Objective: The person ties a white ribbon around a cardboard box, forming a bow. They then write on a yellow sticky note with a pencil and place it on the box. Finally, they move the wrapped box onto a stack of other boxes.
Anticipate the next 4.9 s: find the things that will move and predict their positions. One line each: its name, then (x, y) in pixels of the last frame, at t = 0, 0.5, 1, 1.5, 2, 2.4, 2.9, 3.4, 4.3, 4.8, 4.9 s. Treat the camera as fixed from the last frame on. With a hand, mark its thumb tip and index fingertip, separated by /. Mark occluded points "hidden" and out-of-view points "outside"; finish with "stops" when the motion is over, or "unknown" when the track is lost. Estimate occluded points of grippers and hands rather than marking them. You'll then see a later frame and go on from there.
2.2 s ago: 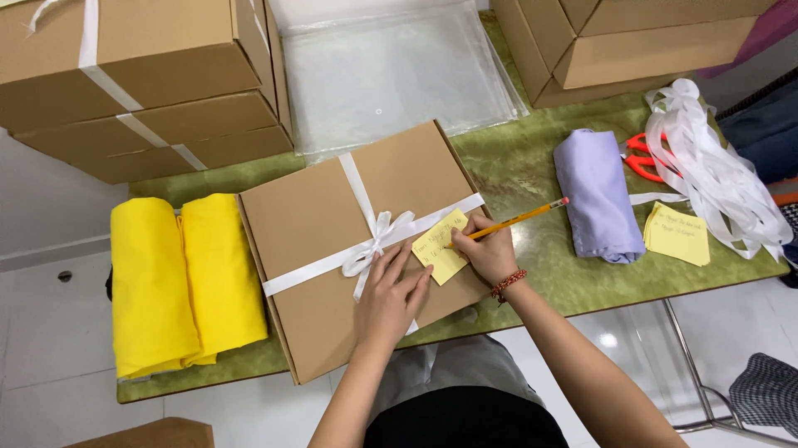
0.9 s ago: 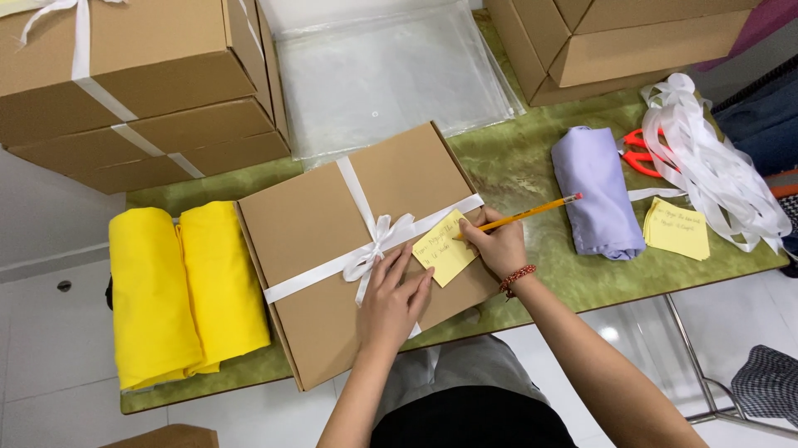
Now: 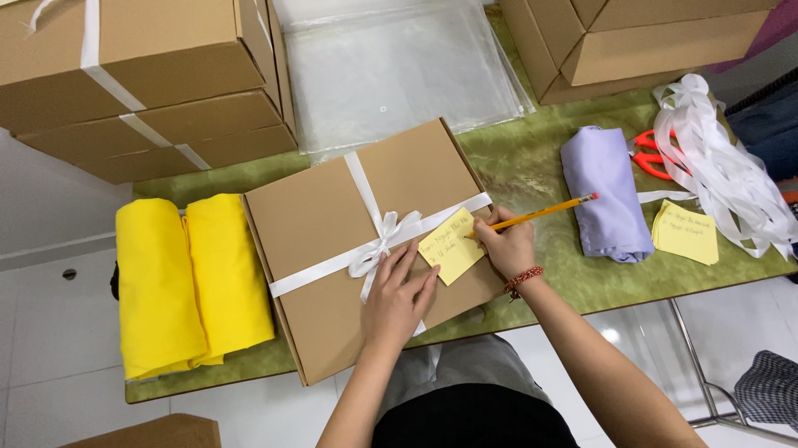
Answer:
yellow pencil: (536, 214) (538, 220) (541, 215) (623, 157) (630, 143) (659, 138) stops
yellow sticky note with handwriting: (451, 246) (451, 246) (454, 245) (465, 239) (460, 235) (462, 235) (461, 235) (465, 235) (536, 161) (537, 154) (532, 155)
yellow sticky note pad: (451, 249) (451, 248) (455, 245) (477, 236) (476, 231) (480, 233) (480, 235) (487, 234) (578, 155) (580, 149) (572, 150)
left hand: (434, 277)/(439, 271) (434, 277)/(438, 270) (435, 276)/(440, 269) (445, 253)/(418, 225) (498, 249)/(486, 246) (495, 251)/(485, 238) (483, 240)/(481, 239) (471, 235)/(466, 235) (550, 180)/(552, 175) (561, 180)/(547, 184) (558, 176)/(543, 183)
right hand: (478, 221)/(484, 230) (479, 221)/(486, 232) (480, 216)/(486, 226) (588, 176)/(587, 185) (620, 163)/(627, 158) (567, 151)/(566, 132) (487, 221)/(470, 199) (487, 226)/(469, 201) (552, 168)/(547, 159) (560, 165)/(557, 155) (559, 162)/(553, 154)

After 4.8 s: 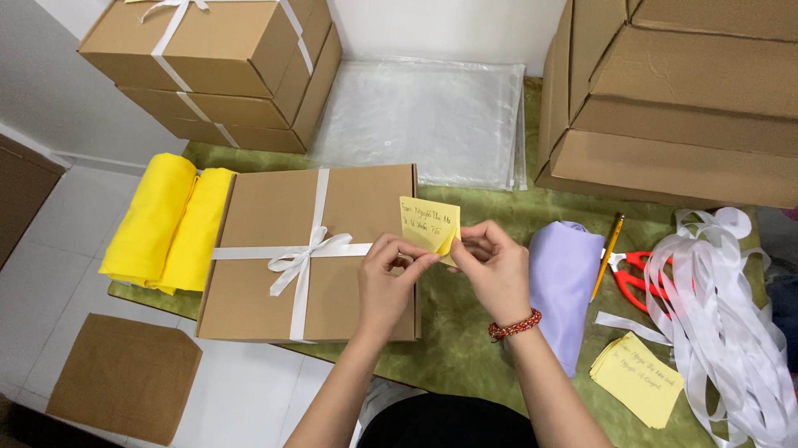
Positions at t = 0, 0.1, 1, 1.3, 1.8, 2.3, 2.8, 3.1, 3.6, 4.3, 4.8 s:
yellow sticky note with handwriting: (429, 225) (428, 225) (426, 225) (444, 224) (454, 223) (461, 219) (523, 248) (536, 247) (450, 227) (280, 209) (243, 196)
yellow sticky note pad: (431, 231) (430, 231) (433, 232) (445, 227) (455, 227) (487, 226) (601, 235) (614, 228) (614, 221) stops
left hand: (437, 256)/(425, 255) (440, 252)/(430, 254) (420, 242)/(421, 246) (460, 255)/(455, 249) (463, 253)/(465, 248) (460, 251)/(463, 248) (515, 278)/(522, 277) (528, 273)/(533, 276) (449, 249)/(449, 253) (264, 202)/(238, 152) (209, 184)/(206, 175)
right hand: (451, 243)/(457, 234) (452, 241)/(456, 232) (438, 252)/(446, 228) (465, 240)/(461, 229) (481, 233)/(472, 232) (505, 221)/(498, 226) (629, 242)/(630, 245) (632, 237)/(664, 238) (495, 222)/(492, 230) (305, 195)/(309, 188) (270, 180)/(275, 170)

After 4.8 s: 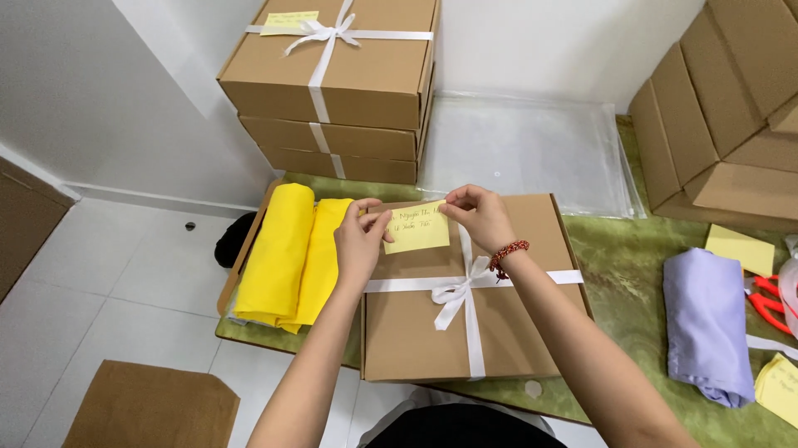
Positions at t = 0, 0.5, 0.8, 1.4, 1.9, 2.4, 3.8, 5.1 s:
cardboard box with white ribbon bow: (471, 286) (471, 286) (471, 286) (471, 286) (471, 286) (471, 286) (517, 278) (342, 18)
yellow sticky note with handwriting: (415, 228) (405, 223) (401, 230) (413, 263) (416, 265) (413, 265) (427, 233) outside
left hand: (388, 216)/(380, 206) (378, 212)/(376, 210) (372, 215)/(370, 212) (382, 254)/(378, 252) (401, 260)/(406, 245) (399, 272)/(385, 250) (391, 346)/(380, 326) (208, 32)/(192, 33)
right hand: (442, 211)/(445, 202) (428, 207)/(430, 201) (422, 212)/(425, 205) (428, 242)/(430, 235) (417, 247)/(409, 234) (422, 269)/(426, 242) (654, 346)/(643, 328) (421, 28)/(431, 39)

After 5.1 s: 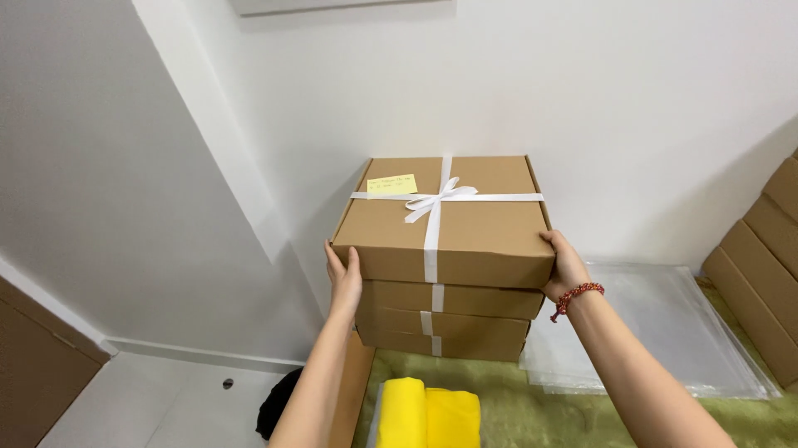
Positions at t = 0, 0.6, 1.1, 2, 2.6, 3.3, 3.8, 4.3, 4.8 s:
cardboard box with white ribbon bow: (441, 214) (451, 212) (450, 228) stops
clear plastic zip bag: (648, 330) (648, 330) (648, 330) (627, 329) (665, 365) (692, 388) (637, 377) (637, 384) (642, 386)
left hand: (350, 247)/(326, 242) (453, 272)/(436, 236) (525, 366)/(519, 325) outside/(678, 439) outside/(672, 438) outside outside outside outside
right hand: (538, 233)/(536, 235) (493, 270)/(507, 240) (617, 388)/(645, 358) (746, 385)/(748, 395) outside outside outside outside outside

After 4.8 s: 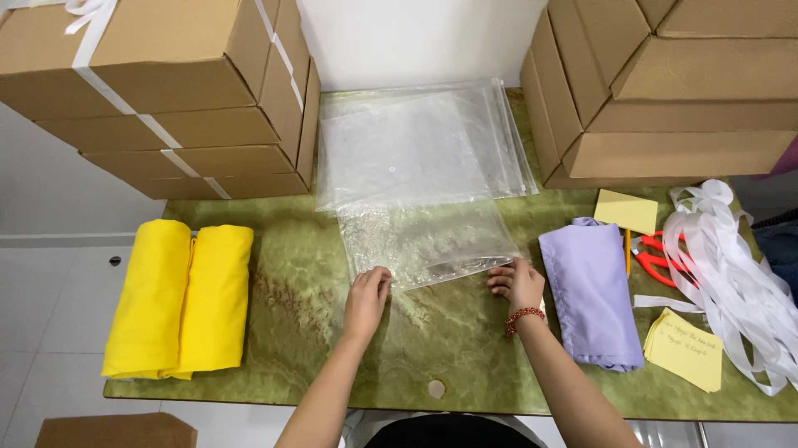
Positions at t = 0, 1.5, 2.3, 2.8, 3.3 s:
clear plastic zip bag: (418, 199) (432, 178) stops
rolled yellow cloth: (148, 299) (148, 299) (140, 302) (129, 288) (313, 228)
left hand: (387, 287)/(389, 280) (307, 281)/(302, 267) (100, 267)/(127, 289) (117, 265)/(134, 268) (301, 258)/(296, 213)
right hand: (514, 256)/(506, 264) (387, 300)/(388, 297) (153, 297)/(192, 293) (146, 293)/(183, 296) (331, 229)/(330, 223)

